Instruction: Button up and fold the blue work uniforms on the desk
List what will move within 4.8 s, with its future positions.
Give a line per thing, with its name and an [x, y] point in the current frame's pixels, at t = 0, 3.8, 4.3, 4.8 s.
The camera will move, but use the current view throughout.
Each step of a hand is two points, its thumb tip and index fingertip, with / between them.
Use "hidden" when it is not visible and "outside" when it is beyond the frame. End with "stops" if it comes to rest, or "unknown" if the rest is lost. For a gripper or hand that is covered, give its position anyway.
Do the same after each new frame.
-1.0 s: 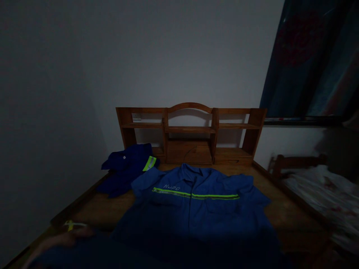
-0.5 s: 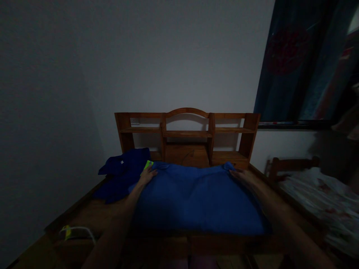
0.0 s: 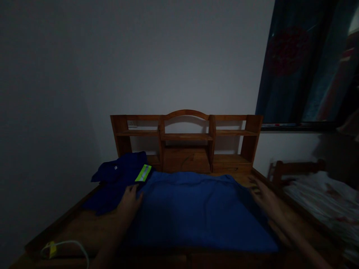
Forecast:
light blue work shirt: [195, 209] [183, 211] [168, 210] [160, 210]
left hand: [143, 193]/[138, 186] [209, 264]/[201, 237] unknown
right hand: [251, 188]/[251, 184] [224, 168]/[224, 156] [128, 212]/[126, 204] [128, 237]/[129, 215]

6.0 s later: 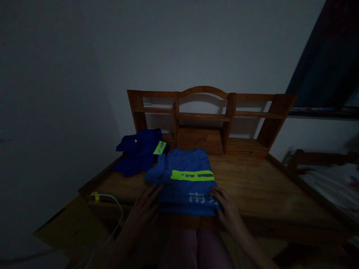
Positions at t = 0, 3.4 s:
light blue work shirt: [184, 182] [278, 191]
left hand: [155, 210]/[161, 206] [248, 175]/[242, 167]
right hand: [221, 208]/[209, 194] [263, 181]/[256, 174]

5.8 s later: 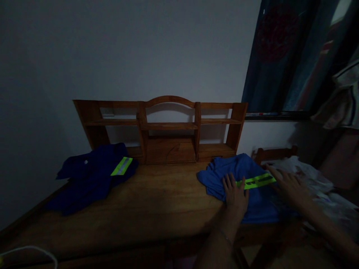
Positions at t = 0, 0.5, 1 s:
left hand: [250, 190]/[243, 177] [200, 210]/[201, 192] [103, 181]/[96, 174]
right hand: [271, 181]/[269, 167] [251, 201]/[243, 193] [248, 195]/[247, 184]

